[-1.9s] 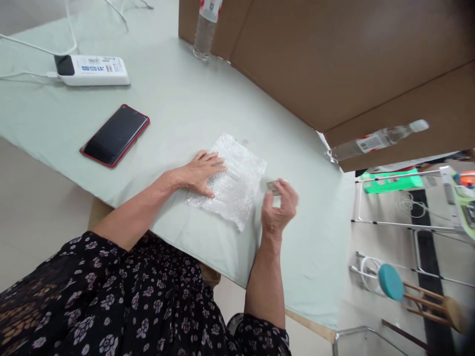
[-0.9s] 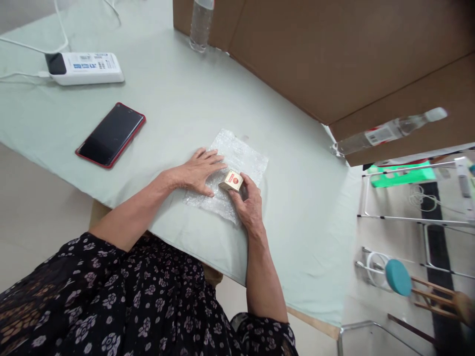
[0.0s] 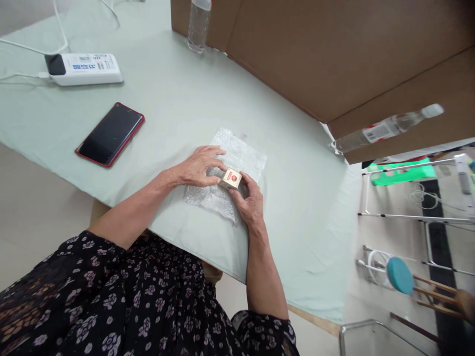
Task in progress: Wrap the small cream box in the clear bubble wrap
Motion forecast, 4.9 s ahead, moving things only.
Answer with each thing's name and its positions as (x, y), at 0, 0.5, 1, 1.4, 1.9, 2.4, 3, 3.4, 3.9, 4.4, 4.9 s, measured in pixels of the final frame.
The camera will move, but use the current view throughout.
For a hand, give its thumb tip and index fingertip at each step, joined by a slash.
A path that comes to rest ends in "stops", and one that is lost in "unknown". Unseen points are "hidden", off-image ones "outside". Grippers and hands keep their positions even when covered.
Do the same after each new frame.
clear bubble wrap sheet: (229, 175) (229, 175) (233, 170) (237, 163) (237, 164) stops
left hand: (216, 179)/(226, 172) (216, 179)/(221, 176) (220, 176)/(223, 172) (228, 185)/(226, 175) (232, 176)/(226, 176) (231, 175)/(225, 177) (230, 177)/(224, 177) (229, 176)/(224, 177) (220, 169)/(220, 164) (211, 164)/(203, 156) (212, 172)/(202, 165)
right hand: (230, 189)/(238, 172) (241, 190)/(249, 177) (233, 205)/(227, 205) (244, 184)/(242, 186) (241, 179)/(240, 182) (241, 180)/(240, 182) (249, 180)/(247, 178) (227, 189)/(226, 182) (224, 189)/(223, 178) stops

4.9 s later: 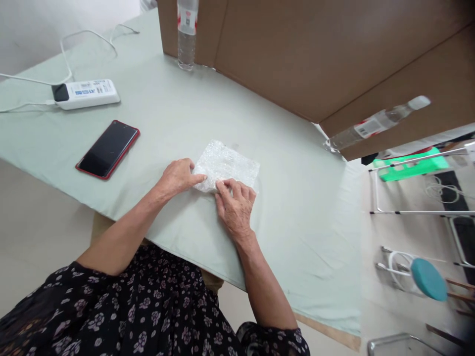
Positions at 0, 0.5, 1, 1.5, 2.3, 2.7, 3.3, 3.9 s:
clear bubble wrap sheet: (226, 171) (231, 170) (239, 171) (240, 172) (239, 178) (237, 179) (237, 178) (233, 172)
left hand: (205, 177)/(195, 172) (207, 176)/(202, 176) (219, 180)/(220, 179) (217, 184)/(223, 188) (222, 184)/(227, 185) (224, 188)/(225, 192) stops
right hand: (219, 193)/(215, 182) (220, 193)/(215, 182) (220, 194)/(217, 181) (225, 196)/(220, 190) (251, 190)/(252, 185) (249, 198)/(255, 192) (240, 192)/(254, 177) (232, 186)/(245, 168)

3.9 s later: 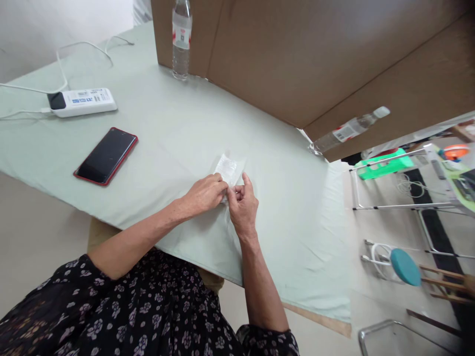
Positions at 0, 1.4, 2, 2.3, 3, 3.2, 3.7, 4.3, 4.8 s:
clear bubble wrap sheet: (229, 175) (226, 177) (226, 175) (227, 176) (228, 174) (229, 179) (226, 189) (220, 186) (223, 181)
left hand: (220, 191)/(224, 194) (224, 192)/(218, 189) (224, 190)/(227, 188) (224, 191)/(227, 188) (223, 191)/(226, 189) (223, 190)/(224, 188) (223, 191)/(221, 183) (216, 195)/(224, 179) (222, 188)/(224, 180)
right hand: (229, 188)/(240, 171) (237, 189)/(239, 174) (234, 180)/(234, 171) (234, 172)/(237, 169) (228, 164)/(228, 165) (230, 168)/(227, 169) (227, 189)/(224, 188) (226, 184)/(223, 181) (222, 191)/(223, 178)

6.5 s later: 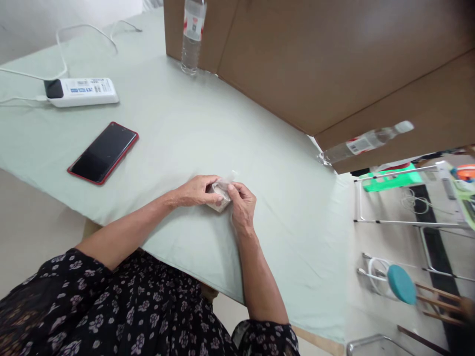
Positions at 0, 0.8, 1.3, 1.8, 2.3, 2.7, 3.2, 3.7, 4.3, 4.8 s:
left hand: (222, 200)/(223, 193) (221, 197)/(223, 192) (221, 192)/(223, 189) (217, 193)/(223, 188) (217, 194)/(224, 189) (218, 192)/(222, 187) (217, 187)/(220, 186) (213, 184)/(218, 179) (218, 184)/(219, 178) (214, 187)/(220, 178)
right hand: (229, 185)/(225, 186) (228, 185)/(224, 187) (222, 194)/(224, 184) (221, 193)/(225, 183) (228, 184)/(224, 187) (227, 186)/(224, 188) (224, 191)/(218, 187) (216, 196)/(215, 187) (215, 197)/(211, 193) (213, 200)/(232, 177)

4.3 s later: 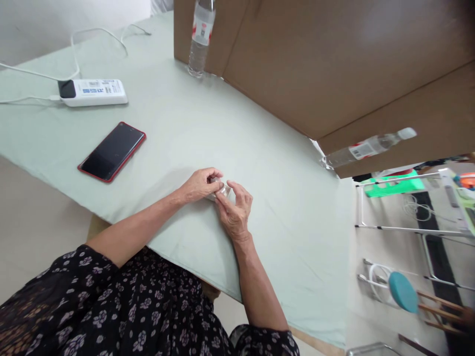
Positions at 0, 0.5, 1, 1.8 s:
right hand: (219, 197)/(215, 194) (216, 201)/(236, 178) (217, 200)/(229, 183) (217, 198)/(220, 185)

